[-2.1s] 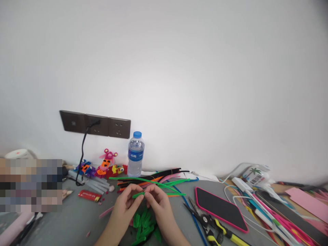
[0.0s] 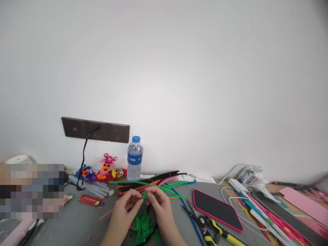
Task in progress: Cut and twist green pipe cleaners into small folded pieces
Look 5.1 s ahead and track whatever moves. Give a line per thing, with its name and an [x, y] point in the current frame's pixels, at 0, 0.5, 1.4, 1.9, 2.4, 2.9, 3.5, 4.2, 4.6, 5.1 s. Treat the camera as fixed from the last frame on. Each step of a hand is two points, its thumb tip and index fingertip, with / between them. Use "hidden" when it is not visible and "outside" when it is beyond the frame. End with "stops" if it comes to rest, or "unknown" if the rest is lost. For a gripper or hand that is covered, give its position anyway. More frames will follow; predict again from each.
yellow and black pliers: [203, 221] [203, 221] [203, 221] [205, 234] [166, 210] [165, 214] [164, 211] stops
left hand: [142, 200]/[141, 200] [143, 198]/[145, 190] [144, 201]/[143, 201] [144, 199]/[145, 192] [144, 200]/[146, 193] [143, 200]/[148, 195] [143, 199]/[146, 198] stops
right hand: [147, 192]/[145, 191] [158, 189]/[156, 185] outside/[217, 222] outside/[200, 238] [187, 232]/[171, 233] [184, 231]/[175, 230] [185, 230]/[168, 228] [180, 235]/[168, 235] [180, 238]/[170, 239] [178, 238]/[169, 237]

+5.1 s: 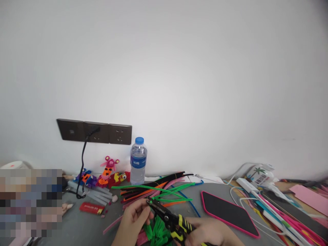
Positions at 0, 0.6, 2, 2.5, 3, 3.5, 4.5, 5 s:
yellow and black pliers: [172, 221] [172, 218] [215, 223] [222, 234] outside stops
left hand: [152, 205]/[153, 206] [151, 205]/[153, 205] [153, 207]/[154, 206] [152, 207]/[154, 205] [153, 206]/[153, 208] [152, 206]/[154, 207] [148, 201]/[147, 202] [151, 204]/[149, 205]
right hand: outside [189, 245]/[180, 242] outside/[216, 219] unknown

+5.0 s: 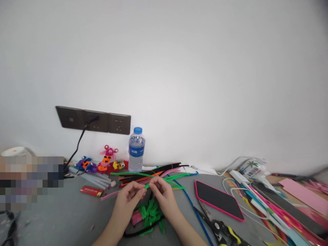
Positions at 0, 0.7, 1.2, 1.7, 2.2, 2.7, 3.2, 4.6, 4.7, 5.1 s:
short green pipe cleaner piece: [147, 186] [150, 190] [147, 188] [146, 204] hidden hidden hidden hidden hidden hidden
long green pipe cleaner: [148, 176] [148, 176] [148, 176] [148, 176] [149, 177] [145, 178] [153, 172] [150, 166] stops
left hand: [146, 188]/[145, 190] [151, 196]/[148, 196] [146, 188]/[144, 189] [145, 188]/[150, 192] [144, 186]/[149, 192] [139, 181]/[141, 184] [128, 178]/[132, 178] [151, 197]/[150, 200] [151, 195]/[152, 202] [154, 197]/[155, 215]
right hand: [149, 182]/[151, 188] [150, 182]/[149, 186] [149, 186]/[147, 189] [161, 184]/[157, 178] [156, 182]/[152, 180] [157, 177]/[155, 177] [168, 171]/[167, 179] [158, 183]/[156, 184] [157, 182]/[154, 182] [155, 184]/[150, 180]

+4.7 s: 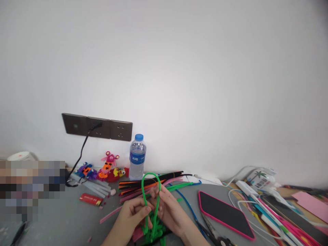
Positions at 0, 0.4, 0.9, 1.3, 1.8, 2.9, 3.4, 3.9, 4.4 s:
long green pipe cleaner: [151, 174] [150, 175] [150, 177] [153, 174] [155, 172] [158, 172] [157, 172] [155, 173] [145, 167]
left hand: [152, 205]/[153, 213] [154, 208]/[156, 229] [156, 216]/[163, 228] [156, 212]/[161, 225] [158, 217]/[160, 225] [158, 216]/[162, 229] [156, 212]/[162, 229] [160, 221]/[157, 225] [155, 206]/[154, 213]
right hand: [158, 192]/[155, 191] [156, 193]/[151, 189] [157, 196]/[153, 204] [157, 192]/[152, 195] [159, 187]/[154, 191] [160, 185]/[156, 188] [158, 188]/[156, 192] [154, 193]/[152, 194] [147, 202]/[148, 202]

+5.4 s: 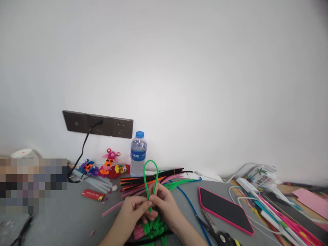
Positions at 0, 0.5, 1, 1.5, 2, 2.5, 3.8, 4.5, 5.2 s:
long green pipe cleaner: [151, 163] [146, 163] [141, 166] [140, 166] [145, 165] [156, 171] [155, 188] [160, 196] [162, 197]
left hand: [154, 200]/[156, 212] [156, 204]/[157, 214] [155, 203]/[159, 216] [156, 204]/[159, 219] [157, 208]/[155, 228] [157, 211]/[155, 231] [159, 212]/[156, 234] [161, 216]/[155, 237] [154, 203]/[144, 222]
right hand: [149, 197]/[155, 198] [148, 198]/[154, 198] [149, 196]/[152, 198] [148, 196]/[152, 199] [153, 196]/[149, 198] [155, 192]/[153, 192] [168, 177]/[156, 177] [165, 178]/[160, 183] [179, 177]/[170, 186]

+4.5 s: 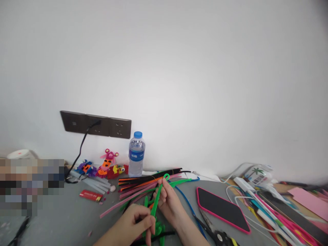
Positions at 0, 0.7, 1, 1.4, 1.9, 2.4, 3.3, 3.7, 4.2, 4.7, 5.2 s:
long green pipe cleaner: [158, 195] [159, 197] [160, 203] [153, 187] [155, 191] [156, 194] [157, 193] [157, 194] [152, 197] [149, 192] [150, 194]
left hand: [158, 215]/[153, 237] [152, 203]/[142, 222] [151, 209]/[139, 231] [142, 195]/[135, 212] [146, 202]/[134, 217] [145, 205]/[134, 223] [147, 199]/[144, 218] [147, 201]/[156, 204] [152, 202]/[158, 203] [148, 197]/[152, 200] [147, 197]/[150, 205]
right hand: [163, 178]/[158, 183] [177, 176]/[168, 186] [178, 177]/[170, 191] [170, 176]/[168, 176] [169, 176]/[165, 173] [169, 177]/[166, 175] [167, 177]/[165, 180] [165, 178]/[164, 182] [159, 182]/[155, 181] [158, 183]/[158, 178] [176, 172]/[175, 173]

